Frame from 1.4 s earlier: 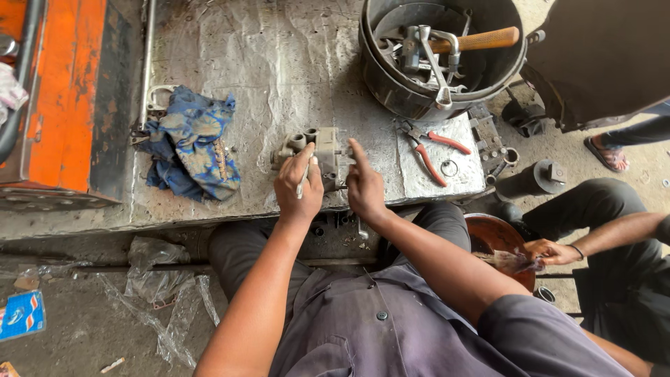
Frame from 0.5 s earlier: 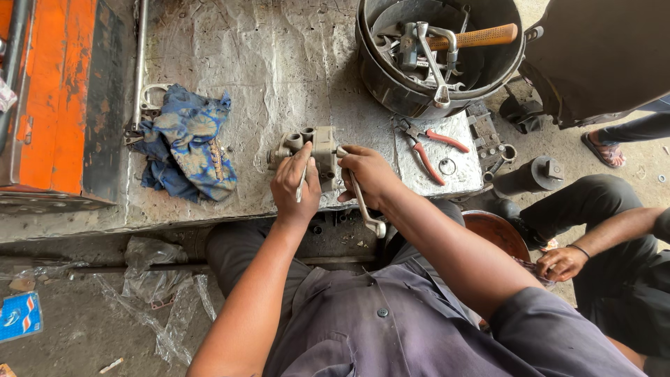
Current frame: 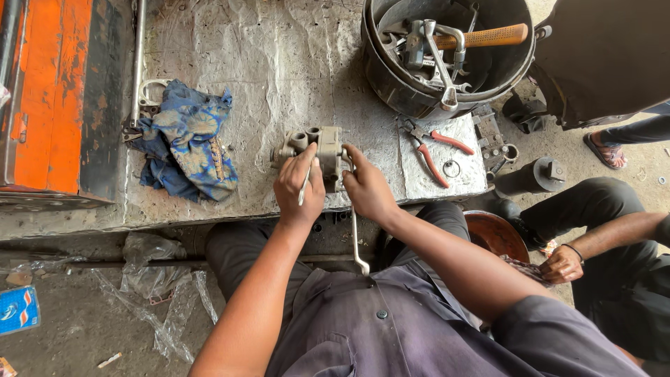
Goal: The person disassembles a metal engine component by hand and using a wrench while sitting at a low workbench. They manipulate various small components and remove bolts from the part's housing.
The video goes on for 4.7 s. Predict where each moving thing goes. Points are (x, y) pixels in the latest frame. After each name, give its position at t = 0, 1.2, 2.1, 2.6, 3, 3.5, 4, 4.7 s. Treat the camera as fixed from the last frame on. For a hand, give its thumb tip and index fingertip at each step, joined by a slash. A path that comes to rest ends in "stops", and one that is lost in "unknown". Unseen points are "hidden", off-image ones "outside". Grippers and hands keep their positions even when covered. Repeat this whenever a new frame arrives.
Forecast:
long offset ring wrench: (354, 217) (365, 194) (359, 191) (371, 193) (358, 199) (352, 188) (361, 188) (365, 190)
right hand: (345, 176)/(349, 146) (344, 161)/(337, 152) (358, 165)/(360, 132) (348, 155)/(341, 146) (341, 160)/(333, 155) (345, 172)/(352, 141) (360, 167)/(363, 133) (346, 160)/(337, 147)

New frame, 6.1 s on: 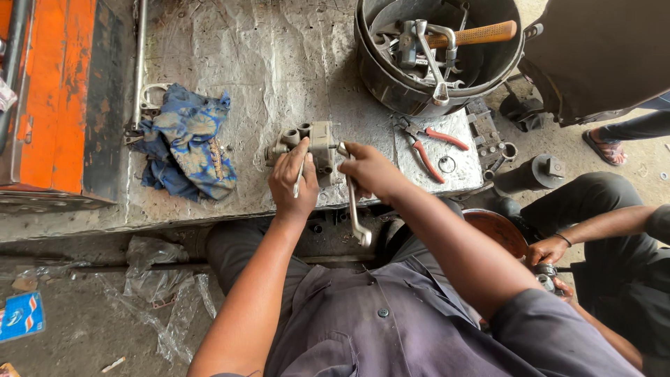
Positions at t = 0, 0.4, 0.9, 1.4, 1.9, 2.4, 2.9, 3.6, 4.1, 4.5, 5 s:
long offset ring wrench: (352, 196) (351, 206) (347, 184) (355, 191) (356, 196) (354, 187) (357, 201) (363, 190) (358, 186) (361, 201) (361, 186)
small steel wrench: (299, 178) (298, 177) (297, 176) (295, 172) (292, 159) (302, 130) (298, 155) (309, 176) (294, 113) (305, 172) (310, 178)
left hand: (305, 154)/(304, 138) (305, 153)/(305, 139) (306, 154)/(306, 139) (306, 154)/(306, 140) (305, 151)/(305, 143) (301, 136)/(294, 145) (305, 147)/(302, 146) (309, 160)/(306, 144) (305, 123)/(300, 133) (310, 157)/(305, 143) (314, 159)/(308, 143)
right hand: (342, 168)/(341, 149) (342, 173)/(342, 147) (338, 159)/(339, 159) (342, 158)/(343, 163) (344, 158)/(340, 161) (339, 160)/(344, 154) (349, 156)/(345, 163) (348, 145)/(341, 157) (343, 158)/(346, 153) (349, 149)/(345, 161) (348, 140)/(342, 156)

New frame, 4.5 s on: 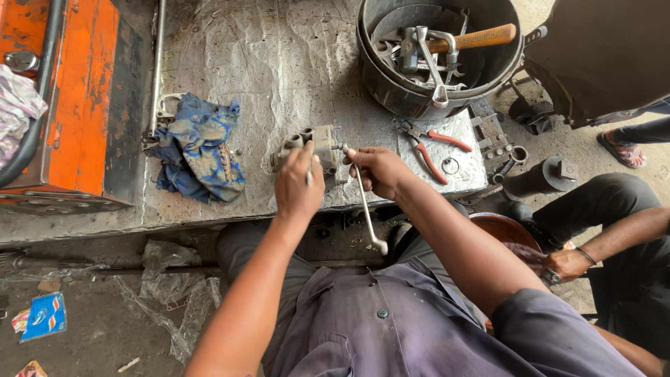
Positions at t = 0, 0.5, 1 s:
long offset ring wrench: (364, 200) (364, 186) (361, 187)
left hand: (315, 158)/(311, 145) (318, 160)/(313, 145) (312, 130)/(308, 144)

